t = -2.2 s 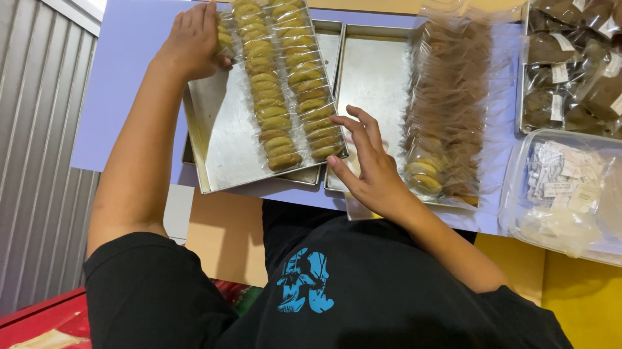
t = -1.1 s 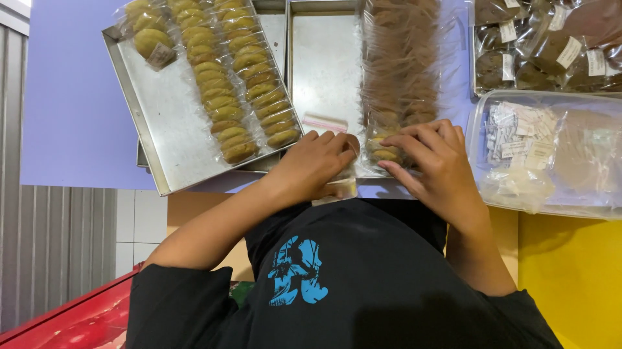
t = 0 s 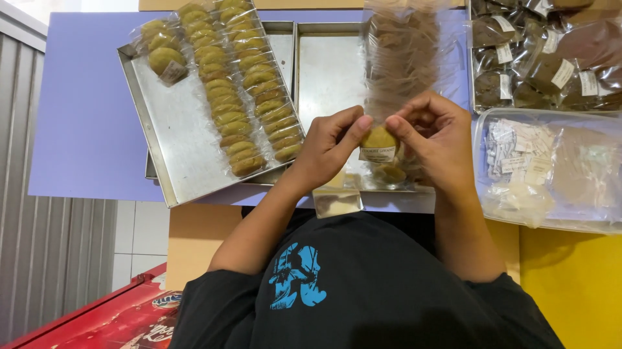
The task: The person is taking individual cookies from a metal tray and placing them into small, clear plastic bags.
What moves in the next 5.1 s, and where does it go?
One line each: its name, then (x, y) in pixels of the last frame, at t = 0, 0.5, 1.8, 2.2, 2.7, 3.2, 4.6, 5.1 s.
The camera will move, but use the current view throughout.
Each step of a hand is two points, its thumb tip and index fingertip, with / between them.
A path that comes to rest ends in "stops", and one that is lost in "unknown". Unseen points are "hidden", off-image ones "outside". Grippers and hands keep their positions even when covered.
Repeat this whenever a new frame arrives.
yellow-green cookie in a clear labeled bag: (378, 142) (382, 122) (371, 125) (371, 130) (372, 132) (370, 129) (331, 137) (333, 137)
left hand: (368, 119)/(361, 143) (378, 129)/(369, 145) (367, 127)/(363, 128) (368, 131)/(366, 130) (365, 133)/(366, 132) (362, 131)/(369, 124) (314, 133)/(302, 151) (320, 134)/(303, 151)
right hand: (385, 119)/(396, 117) (412, 108)/(409, 88) (365, 140)/(376, 137) (367, 142)/(381, 145) (370, 144)/(383, 141) (365, 140)/(368, 138) (563, 152)/(571, 150) (573, 174)/(572, 159)

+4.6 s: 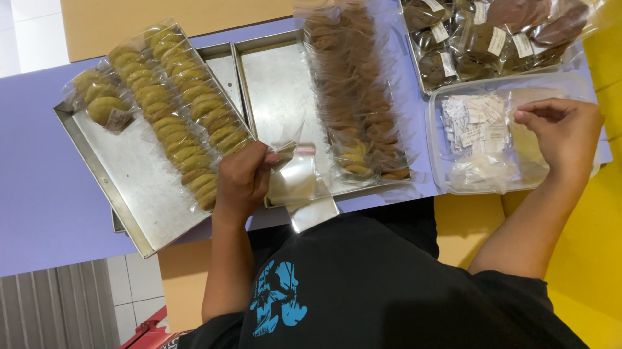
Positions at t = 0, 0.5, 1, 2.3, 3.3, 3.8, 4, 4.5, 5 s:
yellow-green cookie in a clear labeled bag: (285, 153) (286, 154) (288, 153) (320, 143) (327, 132) (326, 131) (329, 131) (335, 132) (343, 133)
left hand: (268, 152)/(261, 172) (273, 152)/(261, 173) (276, 153)/(266, 171) (307, 150)/(289, 156) (306, 149)/(297, 170) (300, 148)/(294, 172) (300, 146)/(294, 173) (302, 152)/(297, 175) (305, 153)/(298, 177)
right hand: (514, 114)/(521, 111) (529, 132)/(525, 118) (556, 134)/(539, 106) (347, 129)/(345, 129) (353, 130)/(355, 148) (358, 128)/(356, 152) (363, 129)/(364, 153) (357, 129)/(363, 150) (369, 129)/(374, 150)

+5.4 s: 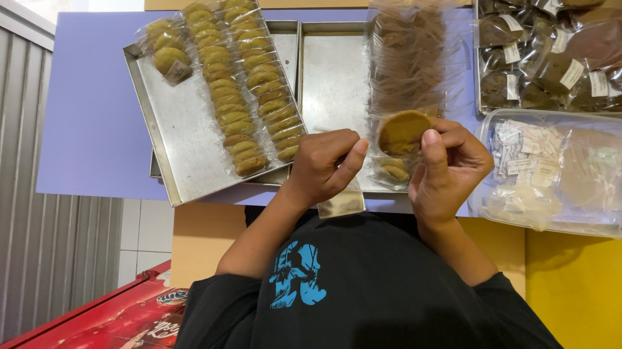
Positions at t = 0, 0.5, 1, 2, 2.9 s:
yellow-green cookie in a clear labeled bag: (404, 133) (420, 129) (377, 160) (390, 141) (386, 135)
left hand: (365, 139)/(345, 167) (345, 120)/(339, 156) (338, 109)/(344, 157) (348, 145)/(353, 155) (353, 153)/(349, 160)
right hand: (430, 132)/(430, 159) (440, 130)/(444, 158) (390, 174)/(389, 187) (414, 109)/(429, 97) (399, 123)/(412, 92)

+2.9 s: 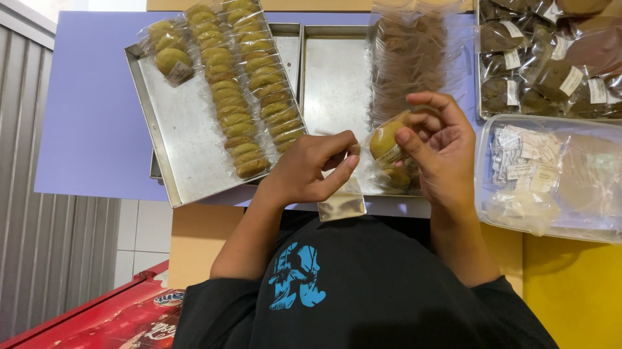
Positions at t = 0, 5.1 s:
yellow-green cookie in a clear labeled bag: (389, 140) (178, 70)
left hand: (356, 158)/(352, 164) (359, 177)/(348, 157)

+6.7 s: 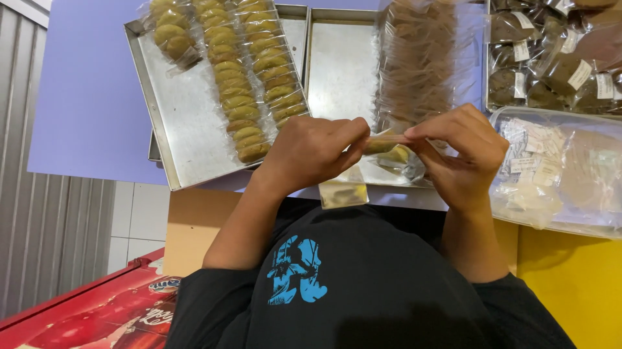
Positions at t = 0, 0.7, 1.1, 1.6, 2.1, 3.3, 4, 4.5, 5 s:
golden cookie in a clear bag: (382, 144) (381, 144) (378, 144) (375, 144) (376, 146) (354, 136) (355, 135) (361, 137) (377, 137)
left hand: (362, 134)/(351, 141) (365, 122)/(357, 140) (362, 121)/(356, 138) (359, 118)/(354, 138) (357, 118)/(356, 137) (348, 134)/(336, 134) (348, 134)/(336, 134) (357, 132)/(353, 133) (363, 128)/(362, 130)
right hand: (398, 131)/(410, 134) (374, 147)/(382, 135) (377, 146)/(378, 139) (369, 150)/(378, 145) (372, 146)/(383, 149) (542, 161)/(551, 160) (577, 160)/(578, 147) (572, 118)/(585, 113) (395, 137)/(391, 125)

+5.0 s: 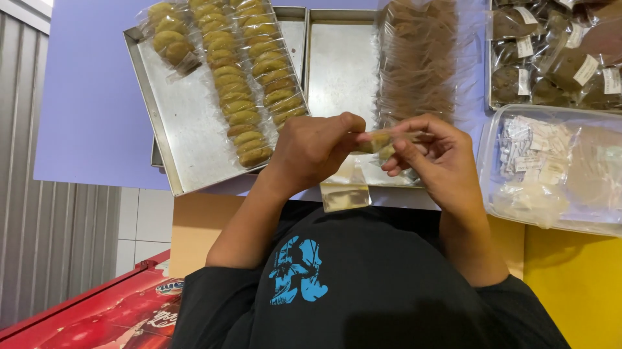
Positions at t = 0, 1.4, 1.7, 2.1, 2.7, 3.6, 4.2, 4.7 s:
golden cookie in a clear bag: (378, 142) (382, 125) (380, 126) (383, 118) (388, 113) (395, 112) (400, 112) (403, 115)
left hand: (364, 132)/(363, 135) (357, 127)/(347, 129) (353, 126)/(346, 135) (360, 134)/(352, 133) (357, 130)/(354, 141) (366, 132)/(349, 148) (364, 128)/(351, 149) (366, 129)/(353, 152)
right hand: (396, 140)/(392, 127) (413, 116)/(411, 116) (413, 120)/(411, 123) (421, 118)/(414, 123) (429, 120)/(420, 133) (425, 111)/(420, 132) (428, 118)/(429, 143) (431, 119)/(430, 142)

